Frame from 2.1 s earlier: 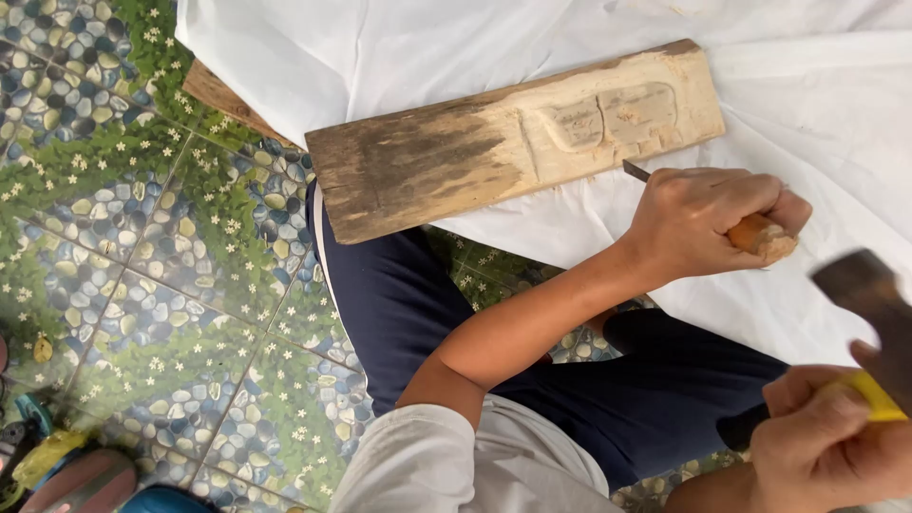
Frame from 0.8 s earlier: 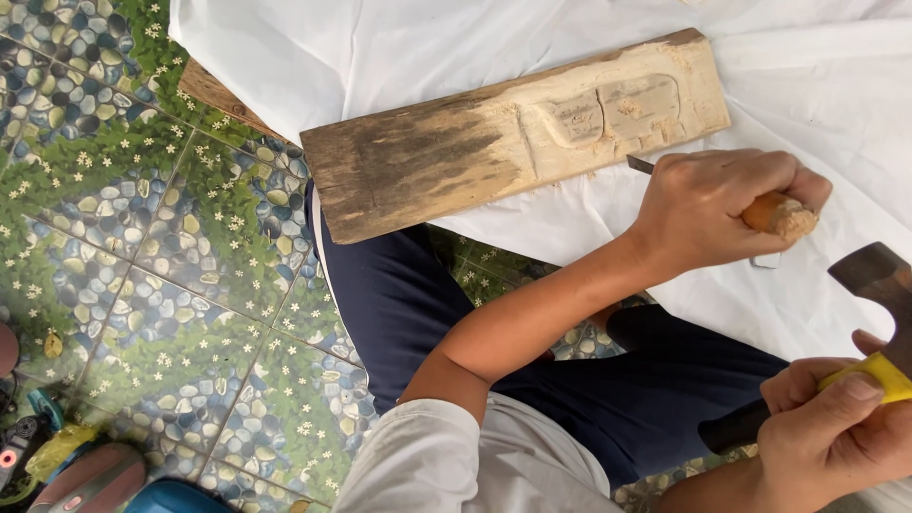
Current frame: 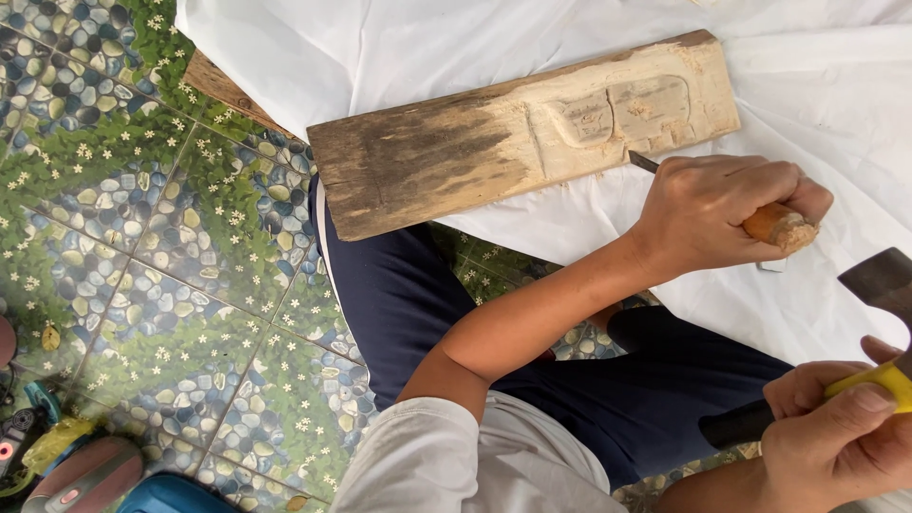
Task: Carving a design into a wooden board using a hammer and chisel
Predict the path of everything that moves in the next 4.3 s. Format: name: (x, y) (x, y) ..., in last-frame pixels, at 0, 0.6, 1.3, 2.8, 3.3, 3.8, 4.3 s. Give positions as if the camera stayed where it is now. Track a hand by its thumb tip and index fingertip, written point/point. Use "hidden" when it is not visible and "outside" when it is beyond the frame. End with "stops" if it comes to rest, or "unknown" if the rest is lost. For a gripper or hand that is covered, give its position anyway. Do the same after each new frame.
chisel with orange wooden handle: (731, 205) (727, 201) (731, 190) (749, 195) (757, 181) (765, 181) (756, 178)
claw hammer with yellow and black handle: (885, 386) (873, 385) (862, 353) (907, 371) outside outside outside
left hand: (778, 197)/(789, 217) (772, 192)/(778, 217) (825, 185)/(796, 197) (807, 186)/(783, 205) (814, 162)/(800, 185) (815, 165)/(803, 186) (830, 159)/(804, 182)
right hand: (886, 383)/(863, 351) (864, 375)/(834, 351) (854, 344)/(858, 316) (898, 367)/(870, 338) outside/(893, 304) outside/(906, 338) outside

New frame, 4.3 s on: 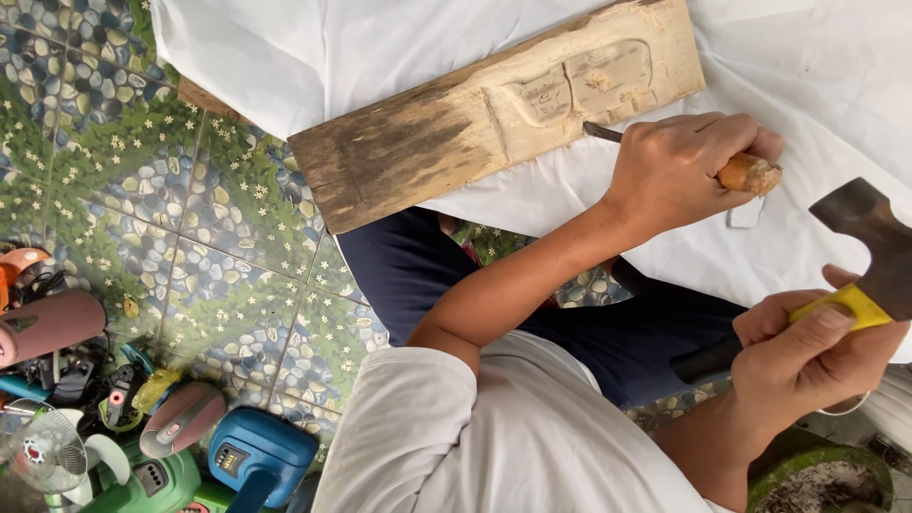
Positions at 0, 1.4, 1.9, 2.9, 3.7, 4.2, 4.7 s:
chisel with orange wooden handle: (691, 158) (670, 136) (667, 137) (652, 153) (642, 153) (645, 151) (642, 145)
claw hammer with yellow and black handle: (856, 308) (815, 288) (787, 278) (800, 296) (792, 301) (773, 308) (757, 287)
left hand: (754, 141)/(736, 161) (719, 123)/(705, 149) (708, 138)/(724, 146) (685, 149)/(700, 174) (674, 151)/(686, 175) (671, 149)/(686, 175) (684, 140)/(694, 164)
right hand: (837, 308)/(844, 277) (799, 288)/(790, 297) (771, 274)/(774, 265) (783, 297)/(797, 258) (775, 301)/(782, 275) (762, 304)/(759, 305) (746, 285)/(747, 301)

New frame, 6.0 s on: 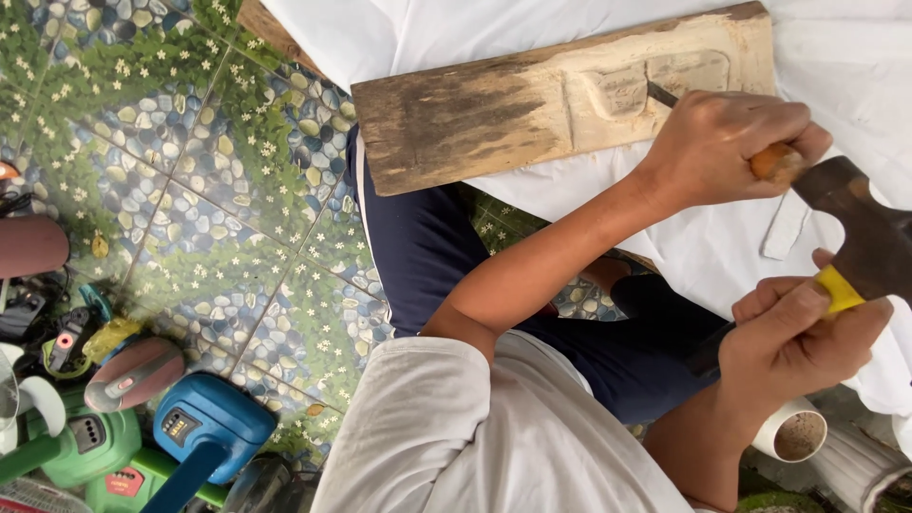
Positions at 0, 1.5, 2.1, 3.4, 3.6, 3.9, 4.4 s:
chisel with orange wooden handle: (730, 137) (733, 128) (738, 124) (738, 108) stops
claw hammer with yellow and black handle: (836, 291) (825, 287) (838, 279) (861, 255) (851, 254) (855, 250) (848, 264)
left hand: (768, 138)/(772, 159) (834, 134)/(794, 145) (823, 116)/(808, 136) (800, 81)/(786, 120) (795, 86)/(791, 118) (794, 83)/(791, 113) (776, 92)/(779, 120)
right hand: (826, 289)/(815, 299) (814, 284)/(808, 286) (826, 279)/(819, 277) (844, 249)/(846, 233) (839, 256)/(842, 235) (840, 248)/(840, 240) (829, 260)/(831, 235)

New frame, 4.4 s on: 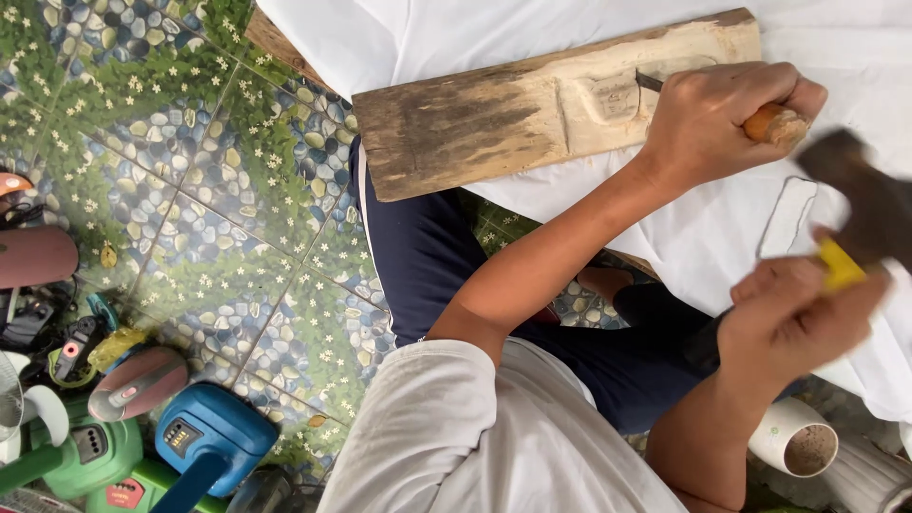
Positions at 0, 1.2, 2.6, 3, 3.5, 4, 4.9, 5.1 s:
chisel with orange wooden handle: (724, 108) (688, 194) (778, 228) (783, 219) (794, 209) (784, 218) (794, 203) (796, 203)
claw hammer with yellow and black handle: (839, 265) (830, 337) (860, 404) (880, 385) (881, 375) (881, 379) (896, 389) (902, 392)
left hand: (762, 99)/(765, 126) (730, 189)/(708, 229) (825, 258)/(815, 264) (839, 251)/(832, 249) (828, 240)/(842, 242) (828, 246)/(843, 250) (852, 226)/(850, 230) (849, 226)/(858, 229)
right hand: (820, 261)/(822, 238) (823, 334)/(804, 365) (852, 395)/(866, 368) (871, 381)/(861, 360) (869, 367)/(855, 370) (868, 374)/(849, 379) (879, 384)/(866, 381) (888, 384)/(894, 361)

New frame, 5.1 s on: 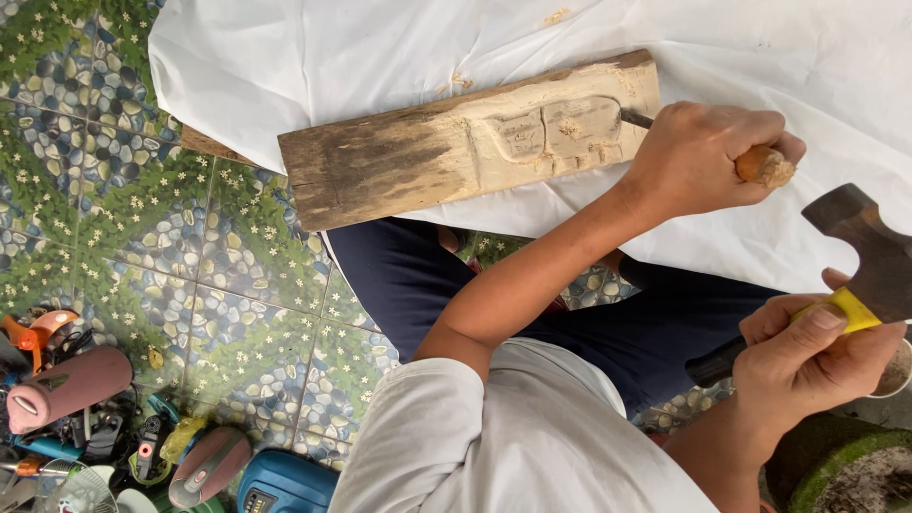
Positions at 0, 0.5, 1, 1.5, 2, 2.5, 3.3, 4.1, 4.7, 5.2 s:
chisel with orange wooden handle: (712, 147) (710, 147) (705, 145) (706, 140) (714, 131) (715, 136) (718, 129) (718, 120) (710, 182) (718, 171)
claw hammer with yellow and black handle: (851, 311) (847, 292) (834, 280) (831, 276) (835, 284) (852, 284) (851, 259) (839, 257) (855, 292) (847, 310)
left hand: (769, 154)/(776, 155) (759, 149)/(764, 160) (758, 151)/(763, 154) (764, 148)/(768, 151) (774, 123)/(766, 135) (778, 128)/(781, 138) (775, 114)/(780, 127) (794, 73)/(767, 116) (783, 176)/(784, 181) (792, 176)/(790, 175)
right hand: (829, 307)/(842, 279) (823, 293)/(822, 290) (811, 280)/(810, 287) (811, 276)/(812, 268) (814, 284)/(811, 266) (831, 281)/(822, 254) (828, 258)/(817, 237) (817, 258)/(809, 239) (851, 290)/(830, 267) (834, 310)/(825, 285)

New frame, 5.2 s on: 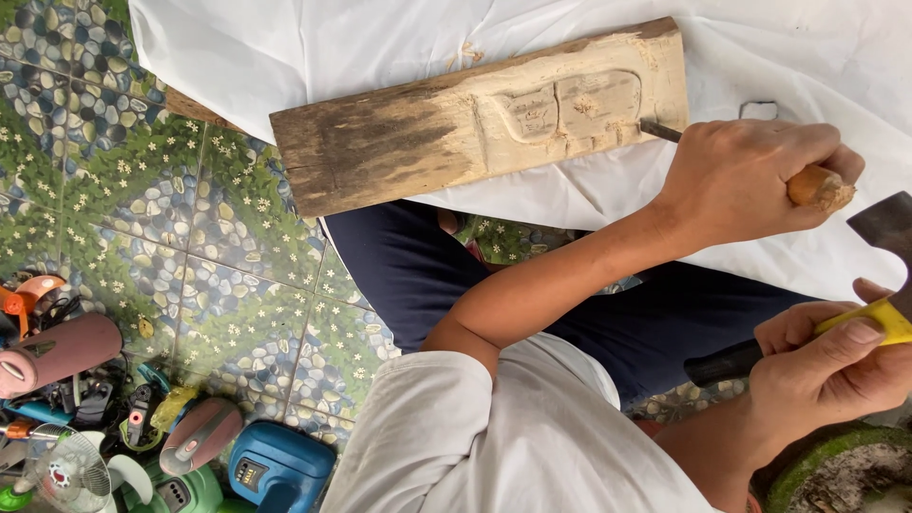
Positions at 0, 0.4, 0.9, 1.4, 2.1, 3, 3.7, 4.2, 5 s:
chisel with orange wooden handle: (750, 164) (754, 159) (744, 155) (741, 169) (733, 182) (731, 178) (755, 167) (762, 154) (760, 154)
claw hammer with yellow and black handle: (879, 322) (880, 326) (875, 323) (868, 322) (868, 323) (856, 330) (861, 335) (868, 307) (861, 292)
left hand: (831, 174)/(829, 172) (823, 169)/(821, 170) (820, 167)/(816, 168) (822, 191)/(780, 190) (793, 210)/(769, 209) (795, 205)/(773, 206) (832, 179)/(807, 185) (838, 151)/(799, 168) (851, 154)/(803, 166)
right hand: (868, 322)/(854, 293) (873, 329)/(853, 300) (866, 322)/(844, 295) (856, 323)/(839, 292) (857, 325)/(843, 301) (850, 331)/(827, 305) (855, 334)/(816, 341) (864, 304)/(837, 282) (882, 292)/(847, 269)

